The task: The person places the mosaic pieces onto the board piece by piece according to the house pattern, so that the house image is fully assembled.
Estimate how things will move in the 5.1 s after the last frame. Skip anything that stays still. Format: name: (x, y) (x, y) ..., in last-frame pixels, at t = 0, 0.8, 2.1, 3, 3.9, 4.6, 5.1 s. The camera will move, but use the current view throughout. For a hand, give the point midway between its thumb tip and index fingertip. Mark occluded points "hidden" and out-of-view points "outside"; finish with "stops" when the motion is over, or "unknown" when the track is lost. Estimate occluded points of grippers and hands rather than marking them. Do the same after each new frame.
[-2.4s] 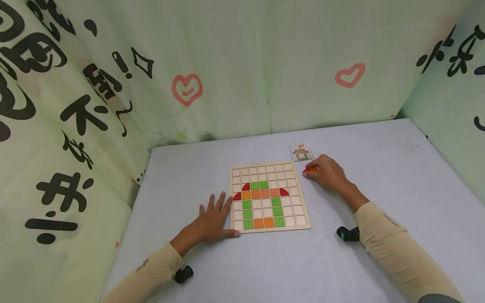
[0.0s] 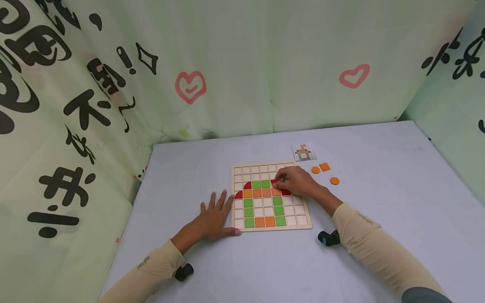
orange square piece: (325, 167) (325, 167) (325, 167) (325, 168) (310, 168) (285, 173) (272, 175)
right hand: (280, 183) (286, 177) (332, 168) (329, 169) (316, 168) (290, 173) (278, 175)

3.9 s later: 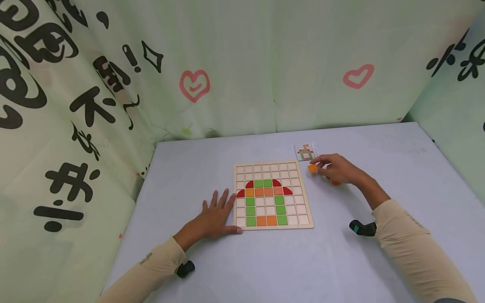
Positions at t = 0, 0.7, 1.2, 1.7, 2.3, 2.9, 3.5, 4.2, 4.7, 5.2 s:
orange square piece: (312, 168) (287, 172) (274, 174) (268, 174) stops
right hand: (318, 168) (293, 172) (280, 174) (274, 173) (272, 174) (278, 174) (316, 165) (321, 168) (320, 169) (312, 168)

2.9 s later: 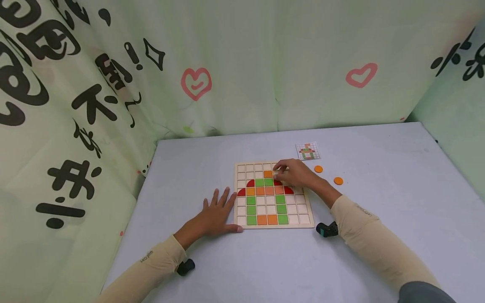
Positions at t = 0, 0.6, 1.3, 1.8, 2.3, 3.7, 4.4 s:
orange round piece: (318, 169) (318, 169) (318, 169) (317, 168) (311, 167) (269, 167) (268, 167)
right hand: (279, 173) (318, 164) (323, 167) (321, 169) (313, 167) (274, 166) (280, 164)

